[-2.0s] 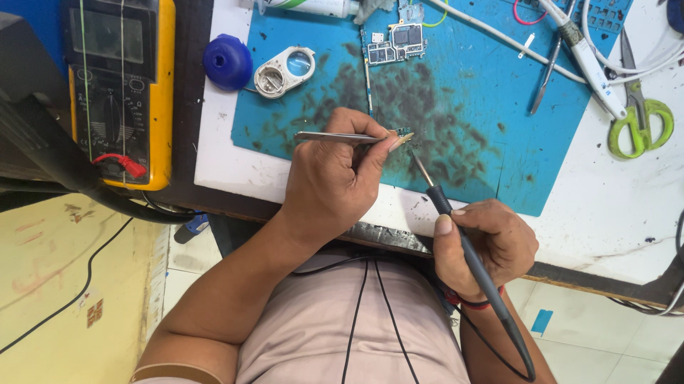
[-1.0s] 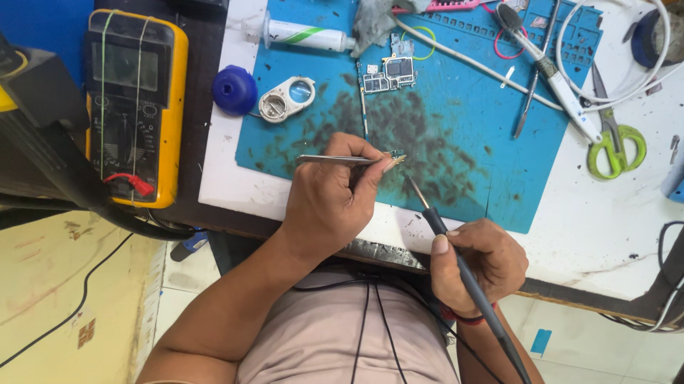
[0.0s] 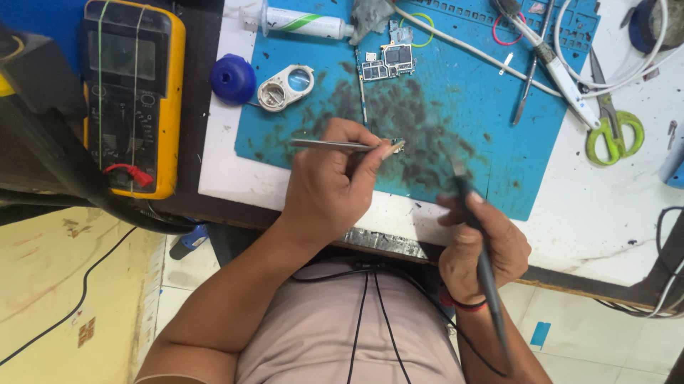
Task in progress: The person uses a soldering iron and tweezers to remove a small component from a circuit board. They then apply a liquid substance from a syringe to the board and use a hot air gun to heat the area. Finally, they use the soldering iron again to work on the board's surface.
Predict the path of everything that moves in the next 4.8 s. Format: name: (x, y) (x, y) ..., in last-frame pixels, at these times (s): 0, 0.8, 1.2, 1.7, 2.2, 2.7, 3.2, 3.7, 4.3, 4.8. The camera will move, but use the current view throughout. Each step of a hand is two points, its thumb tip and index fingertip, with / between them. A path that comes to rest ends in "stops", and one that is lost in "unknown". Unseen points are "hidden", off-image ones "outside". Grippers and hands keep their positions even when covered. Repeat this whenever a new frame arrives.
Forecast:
metal tweezers: (336, 146) (246, 155) (250, 161) (244, 160) (255, 147) (284, 121) (294, 121) (304, 115) (312, 118) (315, 117)
dark grey soldering iron: (480, 245) (424, 210) (398, 194) (374, 146) (426, 217) (427, 175) (528, 148) (491, 168) (485, 171) (485, 168)
phone circuit board: (385, 65) (386, 118) (374, 130) (361, 130) (389, 190) (395, 195) (408, 181) (405, 172) stops
left hand: (381, 148)/(364, 142) (296, 136)/(272, 137) (299, 143)/(273, 139) (286, 140)/(262, 137) (307, 131)/(282, 128) (348, 123)/(336, 109) (355, 114)/(353, 105) (357, 105)/(348, 100) (363, 105)/(352, 101) (365, 102)/(355, 100)
right hand: (459, 218)/(468, 199) (409, 189)/(405, 172) (402, 180)/(382, 159) (329, 163)/(373, 113) (391, 208)/(407, 170) (400, 168)/(407, 130) (472, 117)/(476, 105) (432, 146)/(446, 135) (424, 143)/(436, 134) (424, 141)/(438, 132)

